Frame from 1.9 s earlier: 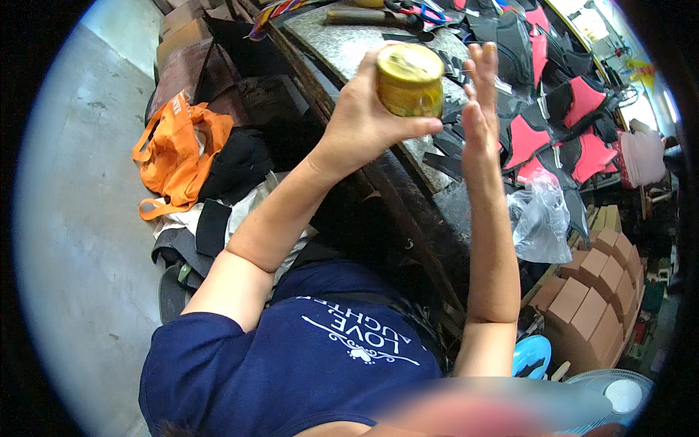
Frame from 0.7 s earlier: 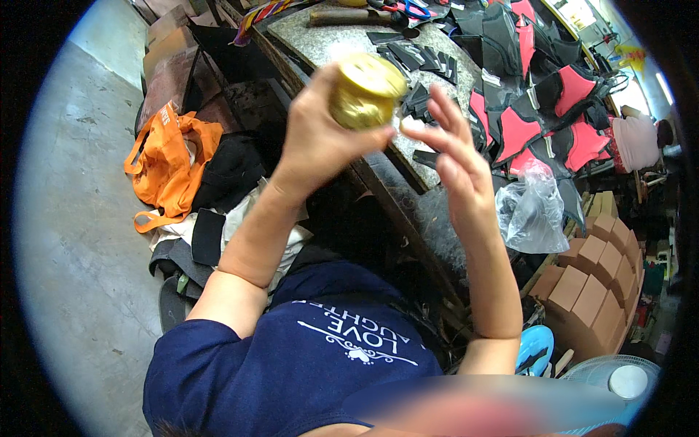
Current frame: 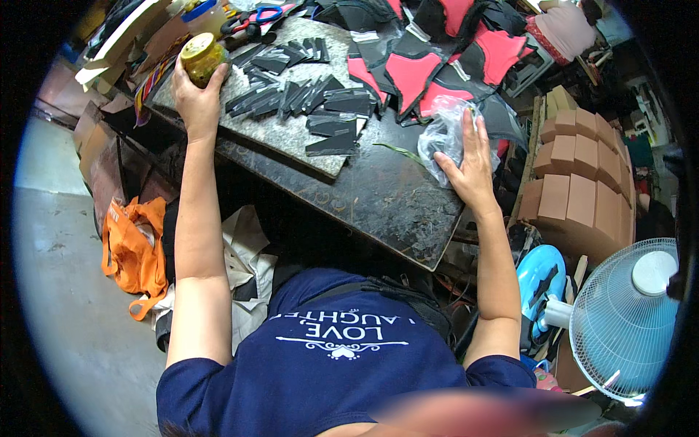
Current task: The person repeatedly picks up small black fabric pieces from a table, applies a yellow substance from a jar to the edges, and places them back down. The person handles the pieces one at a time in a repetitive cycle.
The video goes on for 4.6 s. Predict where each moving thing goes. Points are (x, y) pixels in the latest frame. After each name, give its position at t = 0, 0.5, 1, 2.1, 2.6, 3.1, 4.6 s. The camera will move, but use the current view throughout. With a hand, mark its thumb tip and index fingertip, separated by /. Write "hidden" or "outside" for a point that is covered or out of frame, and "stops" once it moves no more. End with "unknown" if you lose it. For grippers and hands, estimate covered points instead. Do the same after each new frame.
large black shoe upper: hidden hidden hidden (499, 147) (433, 184) (430, 203) (427, 203)
left hand: (228, 63)/(182, 53) (208, 62)/(177, 60) (388, 74)/(399, 36) (462, 144)/(485, 117) (404, 209)/(401, 153) (416, 209)/(412, 170) (366, 214)/(373, 198)
right hand: (433, 156)/(467, 110) (446, 136)/(495, 93) (449, 159)/(488, 123) (584, 165)/(544, 122) (441, 172)/(460, 129) (447, 155)/(443, 135) (450, 155)/(451, 139)

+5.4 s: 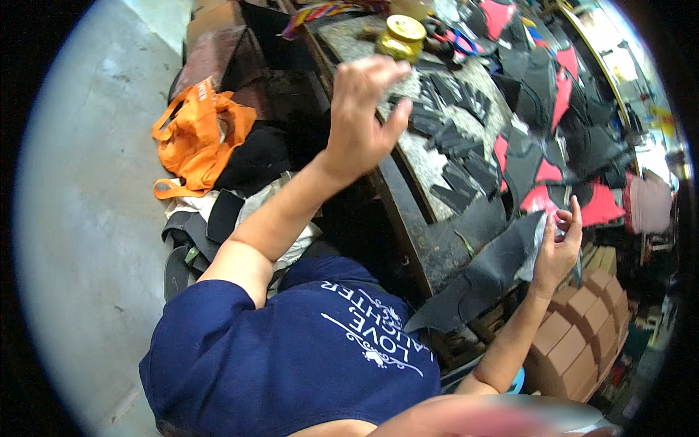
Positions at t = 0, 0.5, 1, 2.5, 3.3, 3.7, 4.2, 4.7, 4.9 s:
yellow jar lid: (405, 27) (409, 28) (409, 28) (412, 29) (394, 15) (404, 25) hidden hidden hidden
left hand: (407, 104)/(405, 69) (413, 44)/(408, 10) (418, 46)/(404, 16) (421, 49)/(398, 9) (391, 6)/(399, 8) (391, 13)/(395, 5) (417, 46)/(411, 14) (417, 89)/(414, 35) (431, 161)/(442, 131)
right hand: (552, 217)/(574, 195) (399, 55)/(438, 7) (396, 50)/(443, 13) (396, 55)/(456, 21) (417, 48)/(441, 7) (419, 50)/(405, 46) (486, 65)/(462, 57) (480, 200)/(485, 156) (457, 195)/(446, 153)

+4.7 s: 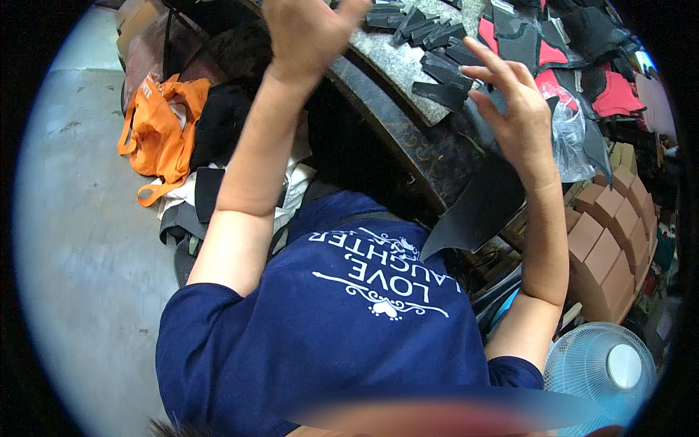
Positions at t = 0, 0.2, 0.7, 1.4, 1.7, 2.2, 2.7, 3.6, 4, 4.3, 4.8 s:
small black fabric piece: (439, 95) (439, 95) (484, 92) (455, 121) (455, 129) (455, 128) (457, 115) (414, 77) (420, 72) (414, 80) (406, 72)
left hand: outside (402, 58)/(402, 19) (447, 84)/(430, 20) (456, 112)/(458, 60) (457, 116)/(461, 63) (455, 115)/(450, 61) (456, 99)/(449, 46) (409, 67)/(414, 44) (408, 69)/(420, 33) (400, 73)/(417, 15) outside
right hand: (478, 93)/(468, 38) (450, 92)/(417, 44) (493, 89)/(523, 36) (492, 126)/(483, 96) (479, 130)/(469, 103) (484, 153)/(468, 139) (485, 158)/(467, 139) (474, 96)/(488, 44) (454, 84)/(464, 25) (448, 88)/(445, 28) (473, 28)/outside

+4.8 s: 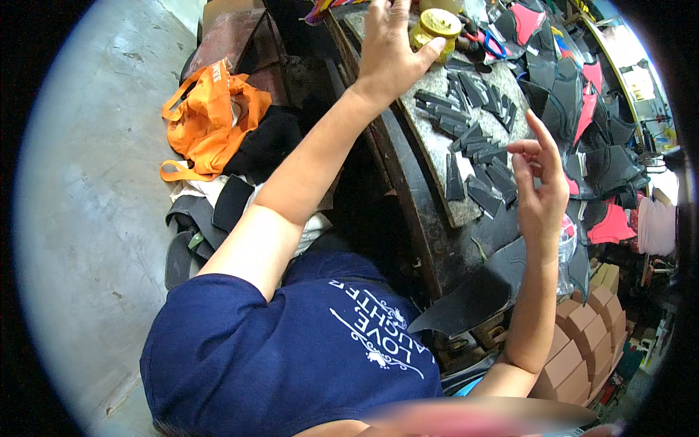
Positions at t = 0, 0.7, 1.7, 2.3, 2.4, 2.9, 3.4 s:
small black fabric piece: (454, 178) (454, 178) (454, 178) (448, 198) (451, 196) (454, 203) (455, 202)
left hand: (430, 33)/outside (427, 10)/(428, 3) (432, 186)/(429, 150) (439, 192)/(453, 146) (443, 196)/(454, 149) (454, 200)/(465, 154) (450, 195)/(463, 150)
right hand: (516, 156)/(528, 113) (432, 58)/(441, 29) (456, 217)/(478, 165) (477, 205)/(465, 189) (480, 206)/(468, 189) (479, 213)/(467, 199) (481, 237)/(466, 223)

